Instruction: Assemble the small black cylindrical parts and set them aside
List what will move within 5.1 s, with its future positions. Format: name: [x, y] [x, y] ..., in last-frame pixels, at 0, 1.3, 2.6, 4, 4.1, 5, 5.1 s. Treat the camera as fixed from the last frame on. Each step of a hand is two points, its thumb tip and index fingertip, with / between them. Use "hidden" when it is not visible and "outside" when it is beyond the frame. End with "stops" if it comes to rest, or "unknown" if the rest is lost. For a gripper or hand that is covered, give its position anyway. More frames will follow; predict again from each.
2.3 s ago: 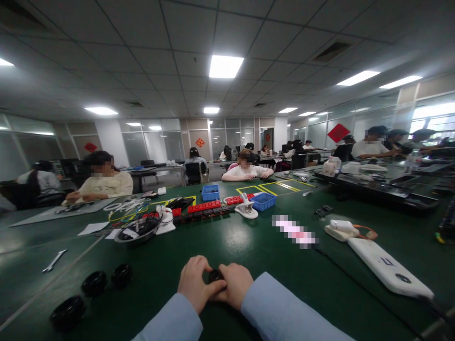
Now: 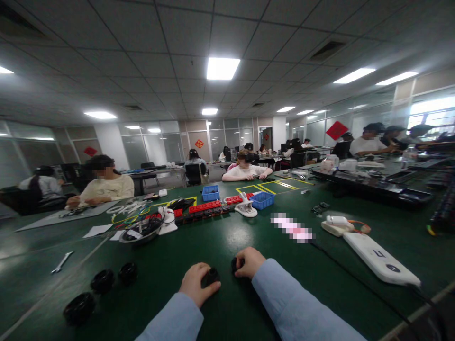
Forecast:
small black cylindrical core: [212, 277] [213, 278] [214, 273] [126, 281] [125, 283] [113, 302] [113, 302]
left hand: [217, 282]/[214, 273] [218, 288]/[210, 265] [215, 275]/[218, 270] [128, 290]/[128, 284] unknown
right hand: [233, 264]/[239, 266] [233, 249]/[237, 251] [234, 250]/[236, 248] [233, 255]/[235, 253] [233, 255]/[235, 253] [235, 249]/[236, 246] [235, 248]/[236, 246]

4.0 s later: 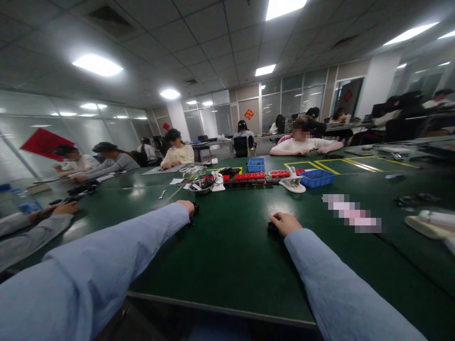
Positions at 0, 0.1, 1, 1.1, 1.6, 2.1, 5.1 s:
small black cylindrical core: [193, 212] [193, 213] [187, 220] [187, 220] [187, 220] [187, 220] hidden

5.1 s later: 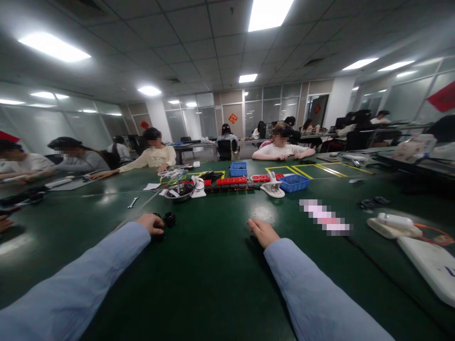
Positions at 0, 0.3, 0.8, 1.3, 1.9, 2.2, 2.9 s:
right hand: [245, 225]/[246, 226] [246, 225]/[247, 224] [246, 224]/[247, 222] [247, 221]/[247, 223] [236, 218]/[242, 206] [233, 209]/[242, 204] [240, 198]/[245, 185]

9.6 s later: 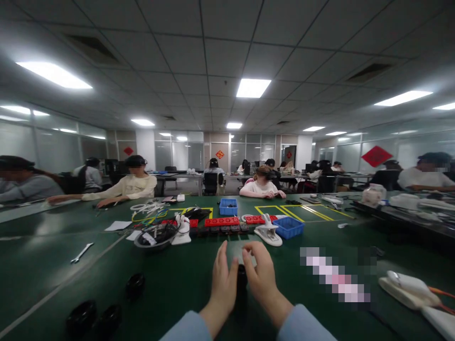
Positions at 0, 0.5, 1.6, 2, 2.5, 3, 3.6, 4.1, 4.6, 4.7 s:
black cylindrical ring assembly: [242, 276] [242, 279] [233, 335] outside outside outside outside outside outside outside
left hand: [236, 255]/[227, 241] [251, 295]/[243, 269] outside outside outside outside outside outside outside outside
right hand: [247, 252]/[242, 251] [237, 267]/[237, 271] outside outside outside outside outside outside outside outside

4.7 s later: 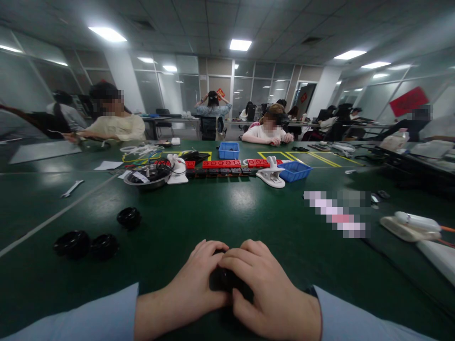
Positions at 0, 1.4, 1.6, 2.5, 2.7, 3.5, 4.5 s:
left hand: [226, 293]/[237, 268] [226, 298]/[236, 266] [229, 300]/[237, 268] [227, 295]/[235, 268] [224, 294]/[237, 267] [229, 303]/[239, 272] [222, 299]/[237, 267]
right hand: [239, 295]/[218, 275] [234, 291]/[219, 276] [240, 298]/[218, 287] [223, 296]/[231, 250] [224, 290]/[235, 266] [226, 303]/[228, 306] [222, 293]/[231, 274]

